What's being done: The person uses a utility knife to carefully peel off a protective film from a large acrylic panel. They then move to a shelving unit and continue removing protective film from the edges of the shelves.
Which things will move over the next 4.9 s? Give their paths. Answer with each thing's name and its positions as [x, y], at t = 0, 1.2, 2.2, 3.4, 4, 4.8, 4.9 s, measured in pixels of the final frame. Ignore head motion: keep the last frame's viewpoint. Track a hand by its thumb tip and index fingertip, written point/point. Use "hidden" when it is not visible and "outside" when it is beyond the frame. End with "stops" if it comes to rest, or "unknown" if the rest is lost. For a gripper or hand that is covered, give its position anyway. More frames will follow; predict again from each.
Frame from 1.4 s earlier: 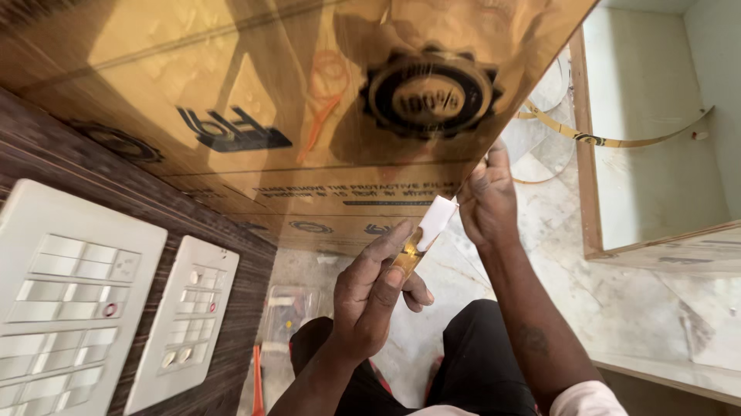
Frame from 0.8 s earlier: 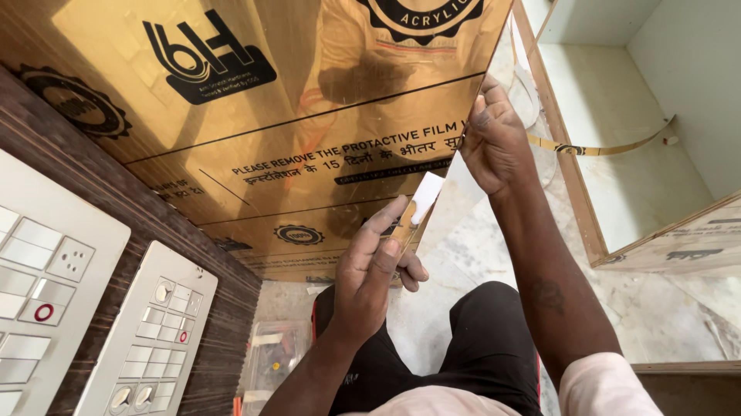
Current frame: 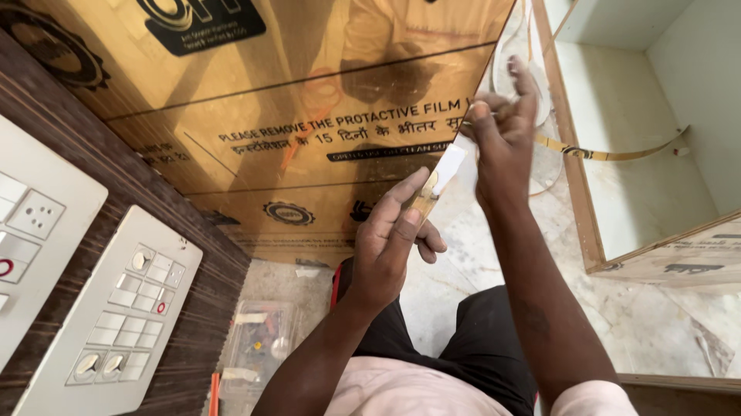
small gold strip with white tip: [435, 184] [422, 222] [410, 237] [433, 224] [445, 227] stops
left hand: [413, 209]/[424, 174] [413, 238]/[403, 202] [392, 248]/[392, 212] [412, 239]/[414, 200] [424, 242]/[429, 205] stops
right hand: [475, 107]/[514, 65] [427, 268]/[442, 218] [493, 154]/[513, 103] outside [579, 2]/outside [563, 17]/[508, 22] [569, 35]/[511, 32]

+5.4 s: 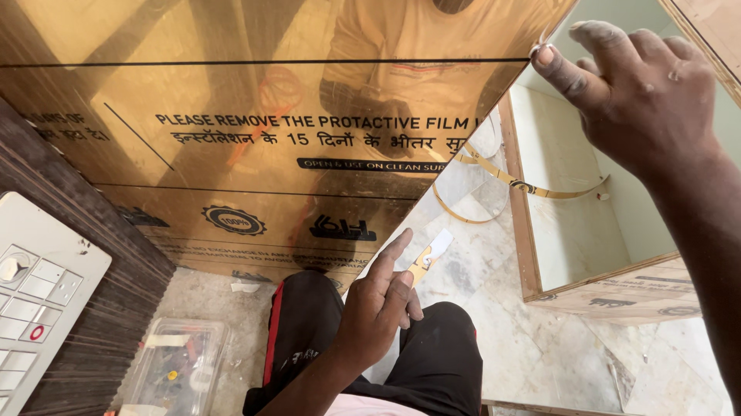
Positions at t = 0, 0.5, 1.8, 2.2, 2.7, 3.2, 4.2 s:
right hand: [577, 59]/[527, 53] [595, 46]/[544, 21] [577, 82]/[538, 67] [568, 74]/[522, 76] [629, 38]/[605, 3] [671, 5]/outside [575, 78]/[507, 63]

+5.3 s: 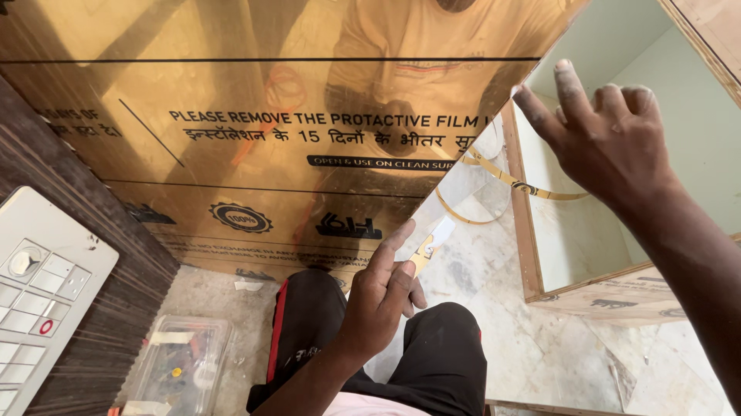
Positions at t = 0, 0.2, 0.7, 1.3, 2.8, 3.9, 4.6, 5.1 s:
small gold strip with white tip: [427, 247] [430, 248] [421, 241] [414, 240] [411, 242] [401, 246] stops
left hand: [407, 265]/[411, 223] [412, 264]/[416, 223] [403, 258]/[403, 215] [396, 259]/[392, 214] [391, 256]/[384, 214] [382, 259]/[383, 218] stops
right hand: [555, 110]/[520, 89] [543, 119]/[514, 95] [561, 111]/[509, 90] [453, 275]/[461, 220] [429, 280]/[442, 226] [491, 174]/[513, 122] [506, 127]/[500, 105] [540, 124]/[518, 125]

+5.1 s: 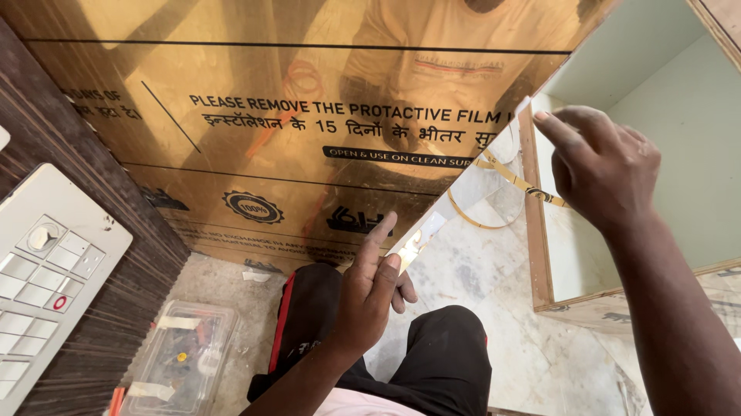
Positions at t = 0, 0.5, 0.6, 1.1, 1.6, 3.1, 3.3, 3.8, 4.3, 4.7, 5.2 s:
small gold strip with white tip: [413, 244] [417, 243] [419, 242] [414, 239] [413, 244] [416, 246] [415, 246] [416, 245] [412, 243] [407, 246] [391, 240]
left hand: [394, 257]/[395, 217] [400, 256]/[398, 217] [401, 255]/[398, 215] [396, 252]/[394, 213] [395, 259]/[393, 217] [399, 260]/[396, 220] [398, 260]/[396, 219] [398, 259]/[397, 219] [395, 258]/[393, 219] [388, 260]/[388, 221] [372, 255]/[370, 217]
right hand: [562, 121]/[539, 121] [558, 113]/[516, 93] [567, 110]/[515, 96] [588, 105]/[512, 118] [553, 135]/[506, 125] [533, 158]/[511, 136] [526, 138]/[500, 120] [537, 145]/[511, 125] [534, 147]/[486, 138] [514, 184]/[478, 163] [522, 176]/[485, 163]

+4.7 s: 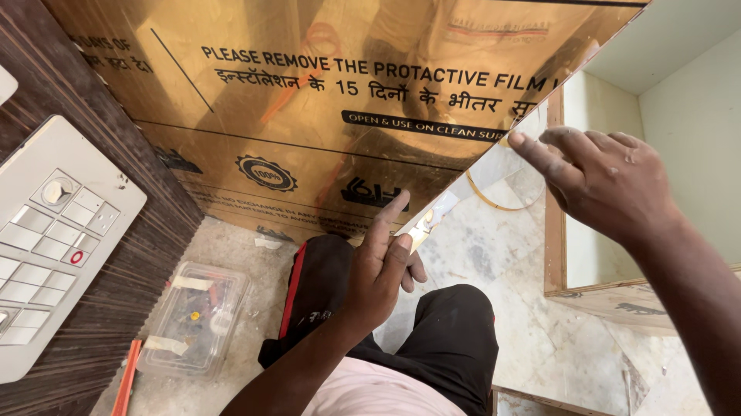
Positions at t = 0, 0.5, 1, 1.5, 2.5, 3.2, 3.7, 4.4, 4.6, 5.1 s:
small gold strip with white tip: [425, 223] [409, 215] [416, 217] [416, 215] [417, 219] [434, 221] [421, 214] stops
left hand: [405, 237]/[406, 195] [388, 230]/[388, 191] [396, 232]/[396, 192] [394, 229]/[396, 188] [394, 233]/[398, 194] [410, 235]/[432, 222] [389, 233]/[415, 217] [395, 228]/[418, 214] stops
right hand: [546, 163]/[509, 138] [554, 156]/[515, 140] [549, 136]/[518, 104] [559, 137]/[509, 121] [523, 201]/[512, 162] [445, 225]/[461, 192] [497, 214]/[474, 193] [666, 22]/outside [651, 71]/[619, 47] [650, 57]/[625, 20]

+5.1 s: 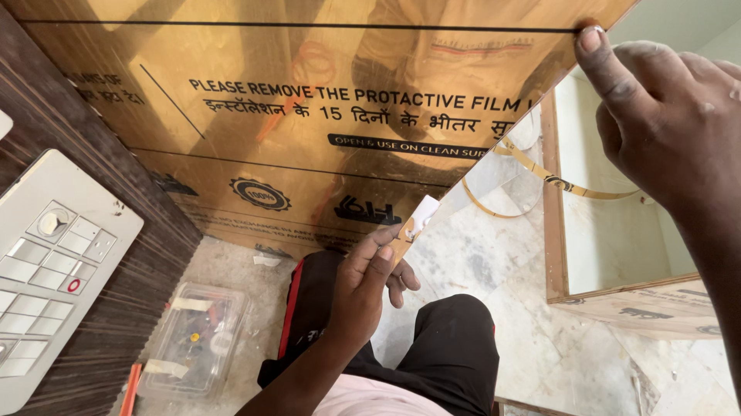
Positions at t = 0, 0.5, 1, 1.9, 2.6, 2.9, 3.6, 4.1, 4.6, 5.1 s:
small gold strip with white tip: [411, 229] [408, 225] [398, 229] [399, 284] [393, 291] [390, 291] [386, 285] [384, 286] [387, 284] [394, 284]
left hand: [386, 246]/[407, 230] [383, 245]/[405, 227] [374, 249]/[396, 231] [382, 300]/[392, 284] [380, 304]/[392, 290] [379, 306]/[387, 290] [373, 298]/[383, 285] [368, 299]/[382, 286] [372, 296]/[385, 283] [380, 298]/[392, 283]
right hand: [619, 73]/[588, 42] [588, 109]/[554, 78] [504, 211]/[513, 184] [415, 301]/[428, 260] [408, 318]/[414, 279] [403, 320]/[409, 280] [432, 307]/[429, 267] [482, 186]/[463, 184] [503, 176]/[465, 178] [494, 182]/[469, 179]

